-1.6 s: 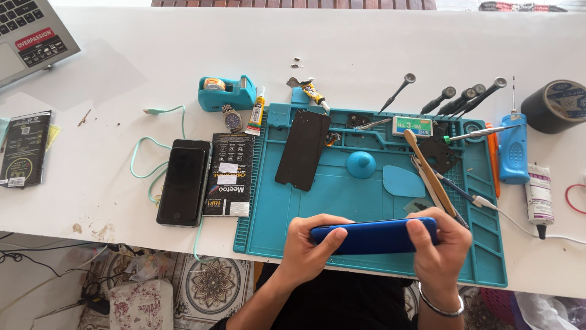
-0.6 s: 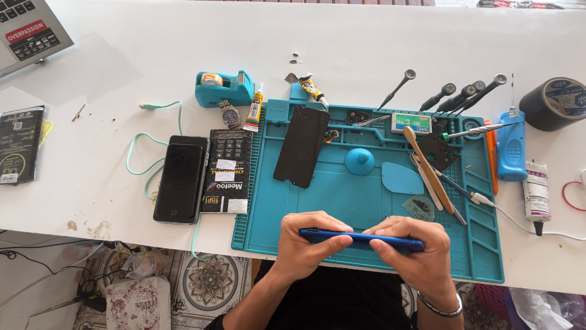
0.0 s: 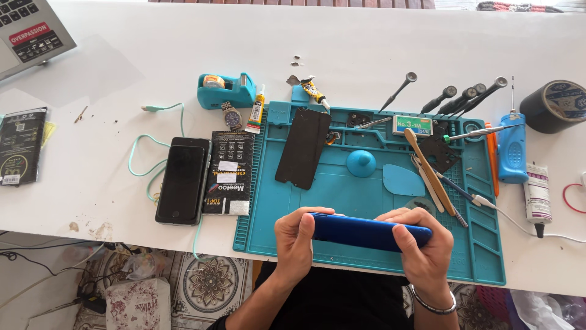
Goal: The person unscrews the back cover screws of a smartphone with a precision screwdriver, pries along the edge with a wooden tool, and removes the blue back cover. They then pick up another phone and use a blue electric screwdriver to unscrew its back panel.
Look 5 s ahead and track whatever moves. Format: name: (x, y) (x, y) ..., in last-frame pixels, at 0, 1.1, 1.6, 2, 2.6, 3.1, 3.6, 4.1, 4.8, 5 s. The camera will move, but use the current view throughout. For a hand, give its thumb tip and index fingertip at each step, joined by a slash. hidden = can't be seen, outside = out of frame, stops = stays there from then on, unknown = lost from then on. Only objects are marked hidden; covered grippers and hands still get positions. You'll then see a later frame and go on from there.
blue smartphone: (368, 232) (374, 216) (373, 217) (358, 214) (355, 226) (357, 226) (357, 226) (367, 237) (329, 242) (328, 240)
left hand: (309, 216)/(332, 215) (325, 211)/(334, 200) (316, 211)/(331, 192) (309, 200)/(315, 184) (328, 221)/(329, 212) (355, 228)/(351, 217) (355, 229)/(350, 220) (306, 209)/(314, 229) (288, 233)/(281, 202) (328, 256)/(321, 240)
right hand: (396, 225)/(391, 225) (408, 210)/(409, 203) (434, 210)/(404, 202) (368, 234)/(384, 201) (367, 235)/(372, 219) (364, 236)/(368, 221) (366, 236)/(364, 222) (401, 221)/(410, 210) (332, 264)/(329, 244) (337, 261)/(335, 242)

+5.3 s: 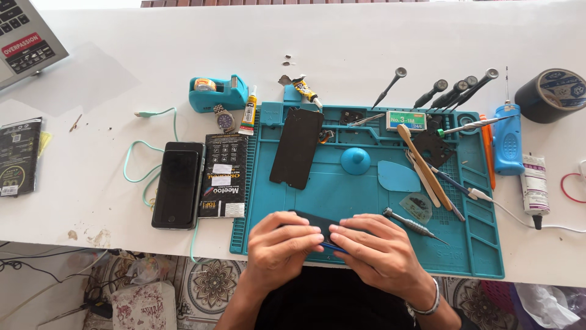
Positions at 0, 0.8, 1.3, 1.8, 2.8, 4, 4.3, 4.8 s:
blue smartphone: (325, 233) (297, 230) (267, 229) (296, 224) (282, 188) stops
phone screen panel with orange flex cable: (296, 148) (296, 148) (296, 148) (298, 144) (367, 207) (350, 208) (343, 210) (314, 208)
blue electric screwdriver: (507, 139) (507, 139) (507, 139) (507, 139) (507, 139) (545, 143) (578, 158) (431, 217)
left hand: (324, 243)/(320, 236) (292, 253)/(296, 193) (264, 254)/(252, 204) (294, 260)/(287, 197) (366, 263)/(335, 187) (346, 217)/(360, 196) (359, 233)/(350, 202) (329, 210)/(326, 193)
right hand: (335, 252)/(333, 236) (351, 273)/(329, 222) (347, 185)/(332, 142) (322, 167)/(301, 117) (372, 177)/(354, 191) (544, 142)/(562, 139) (572, 142)/(576, 146) (434, 234)/(427, 207)

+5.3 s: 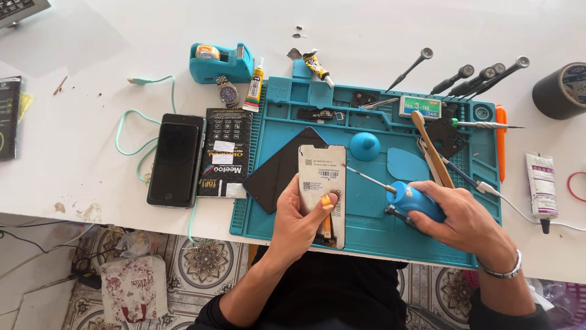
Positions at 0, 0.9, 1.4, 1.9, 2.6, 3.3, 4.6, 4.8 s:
phone screen panel with orange flex cable: (322, 195) (319, 198) (323, 201) (322, 201) (327, 198) (326, 197) (298, 189) (300, 192)
blue electric screwdriver: (417, 204) (415, 204) (416, 201) (417, 201) (416, 205) (415, 205) (406, 222) (408, 219)
left hand: (333, 196)/(330, 180) (330, 200)/(330, 184) (333, 204)/(332, 187) (333, 206)/(330, 186) (339, 208)/(333, 194) (335, 206)/(327, 195) (302, 189)/(300, 174) (305, 191)/(304, 175)
right hand: (410, 215)/(406, 192) (411, 217)/(408, 195) (411, 214)/(410, 191) (412, 212)/(412, 191) (410, 218)/(409, 195) (408, 218)/(407, 196) (398, 243)/(388, 208) (400, 239)/(392, 205)

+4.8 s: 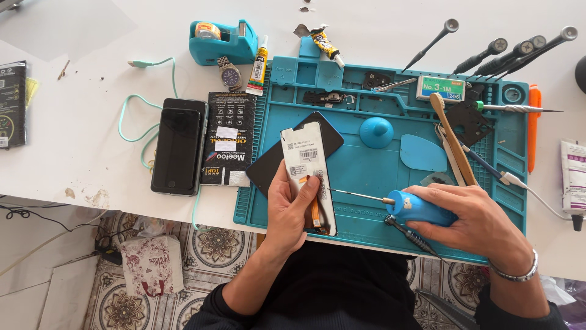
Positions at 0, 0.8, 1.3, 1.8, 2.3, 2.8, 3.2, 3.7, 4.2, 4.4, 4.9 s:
phone screen panel with orange flex cable: (309, 179) (313, 184) (296, 159) (291, 159) (292, 159) (293, 158) (294, 159) (291, 159) (278, 183) stops
left hand: (314, 178)/(313, 162) (320, 184)/(319, 163) (329, 191)/(288, 148) (315, 180)/(287, 147) (314, 179)/(292, 149) (314, 183)/(292, 149) (315, 183)/(294, 151) (316, 185)/(296, 157) (315, 190)/(297, 179) (316, 189)/(294, 181) (315, 189)/(292, 185)

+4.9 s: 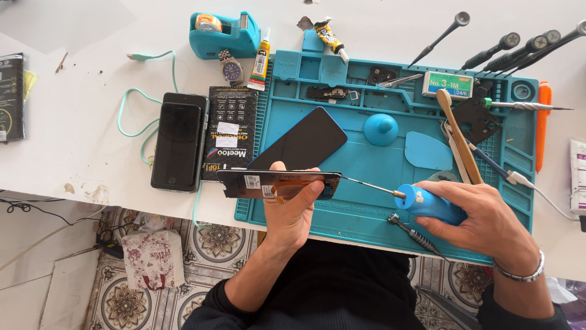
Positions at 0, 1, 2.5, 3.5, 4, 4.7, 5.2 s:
phone screen panel with orange flex cable: (279, 184) (277, 187) (281, 189) (284, 194) (288, 201) (285, 169) (279, 185)
left hand: (317, 186)/(293, 182) (316, 188)/(291, 184) (319, 189)/(292, 189) (321, 190)/(294, 191) (324, 193)/(295, 196) (316, 186)/(313, 175) (322, 193)/(311, 176)

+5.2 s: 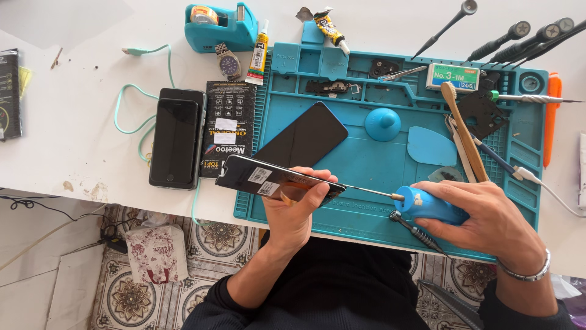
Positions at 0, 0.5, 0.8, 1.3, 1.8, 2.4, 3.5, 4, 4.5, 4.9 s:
phone screen panel with orange flex cable: (279, 181) (277, 184) (277, 186) (277, 187) (277, 187) (277, 191) (281, 195) (276, 196) (270, 197) (275, 195)
left hand: (323, 189)/(311, 172) (322, 189)/(315, 177) (322, 190)/(314, 177) (323, 189)/(316, 180) (323, 191)/(313, 178) (324, 194)/(310, 179) (327, 196)/(315, 184) (322, 195)/(307, 185) (315, 193)/(299, 183) (320, 191)/(311, 182)

